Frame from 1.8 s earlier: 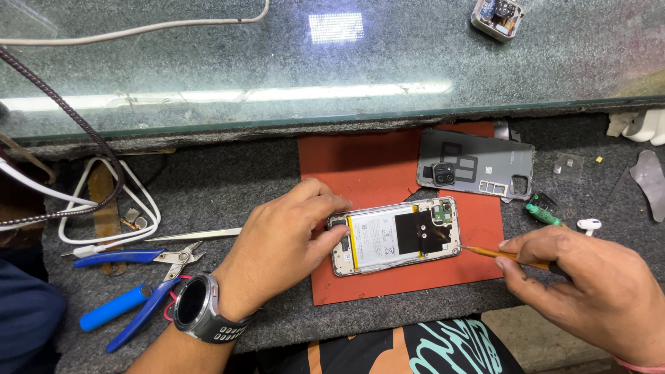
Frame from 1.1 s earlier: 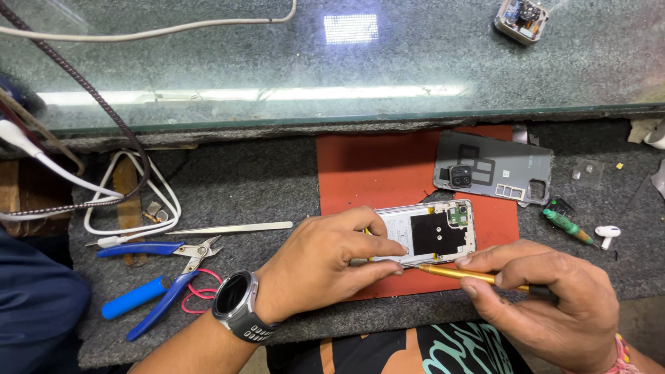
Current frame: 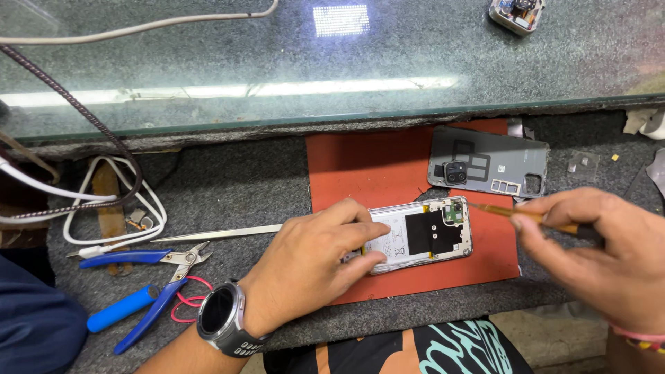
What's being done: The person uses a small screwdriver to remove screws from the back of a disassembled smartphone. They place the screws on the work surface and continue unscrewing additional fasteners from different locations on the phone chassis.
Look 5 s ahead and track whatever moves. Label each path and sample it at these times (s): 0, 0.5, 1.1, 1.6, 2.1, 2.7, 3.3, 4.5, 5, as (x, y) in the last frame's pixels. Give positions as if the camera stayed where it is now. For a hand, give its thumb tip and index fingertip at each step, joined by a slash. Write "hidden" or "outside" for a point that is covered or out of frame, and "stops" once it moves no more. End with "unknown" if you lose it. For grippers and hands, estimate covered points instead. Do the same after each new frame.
small gold screwdriver with black cap: (532, 218) (517, 219) (532, 240) (528, 256) (428, 270) (386, 282) (372, 297) hidden hidden
left hand: (378, 262)/(383, 235) (370, 251)/(375, 233) (370, 251)/(373, 234) (356, 238)/(358, 219) (339, 230)/(342, 210) stops
right hand: (516, 222)/(549, 221) (504, 221)/(537, 222) (523, 243)/(551, 241) (517, 260)/(544, 257) (419, 281)/(446, 276) (377, 296)/(399, 289) (379, 325)/(378, 314) (367, 340)/(351, 310) (372, 349)/(356, 314)

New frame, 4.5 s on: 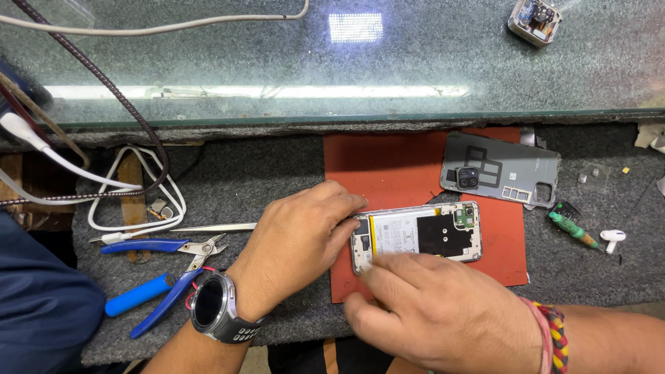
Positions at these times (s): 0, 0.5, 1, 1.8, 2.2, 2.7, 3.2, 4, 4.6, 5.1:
small gold screwdriver with black cap: hidden hidden (376, 283) (485, 190) (528, 189) (523, 209) (523, 199) (462, 259) stops
left hand: (355, 226)/(358, 207) (356, 225)/(359, 208) (356, 224)/(357, 207) (325, 191)/(330, 173) (330, 198)/(335, 179) (355, 214)/(357, 197) (364, 222)/(364, 206) (389, 258)/(399, 247) (388, 258)/(394, 248) (378, 246)/(390, 213)
right hand: (382, 335)/(367, 304) (386, 345)/(372, 309) (393, 321)/(380, 306) (468, 196)/(489, 177) (518, 187)/(542, 173) (509, 207)/(534, 195) (514, 199)/(535, 189) (463, 268)/(490, 260) (461, 271)/(488, 263) (453, 269)/(481, 262)

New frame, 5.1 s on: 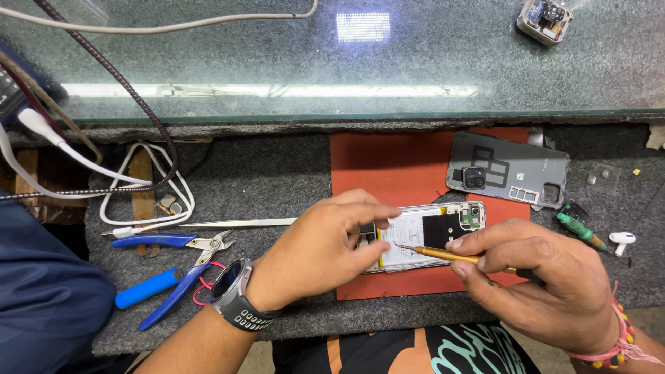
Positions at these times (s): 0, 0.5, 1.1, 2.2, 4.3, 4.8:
small gold screwdriver with black cap: (465, 260) (437, 230) (435, 250) (412, 255) (407, 258) (402, 260)
left hand: (383, 246)/(395, 213) (354, 219)/(367, 188) (348, 215)/(364, 189) (348, 216)/(364, 195) stops
right hand: (459, 269)/(486, 262) (424, 240)/(446, 232) (427, 254)/(450, 243) (405, 263)/(423, 252) (401, 269)/(420, 260) (393, 274)/(413, 265)

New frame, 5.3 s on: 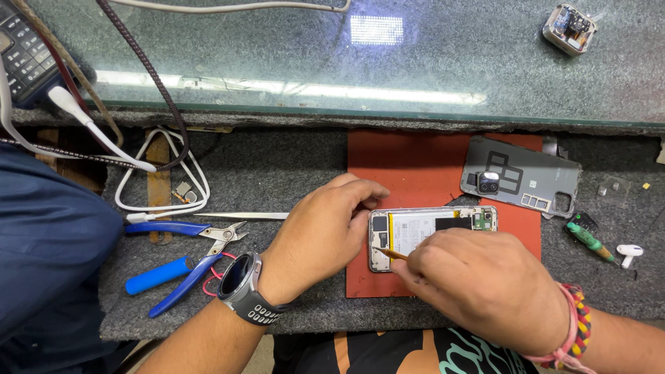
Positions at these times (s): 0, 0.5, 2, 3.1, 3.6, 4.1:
small gold screwdriver with black cap: (409, 261) hidden hidden hidden hidden (609, 268)
left hand: (364, 212)/(380, 194) (364, 213)/(380, 193) (362, 213)/(377, 193) (366, 217)/(381, 191) (372, 217)/(381, 190) (440, 289)/(451, 228)
right hand: (400, 277)/(419, 268) (401, 292)/(398, 282) (398, 276)/(399, 264) (410, 284)/(411, 274) (428, 290)/(431, 273) (615, 284)/(620, 274)

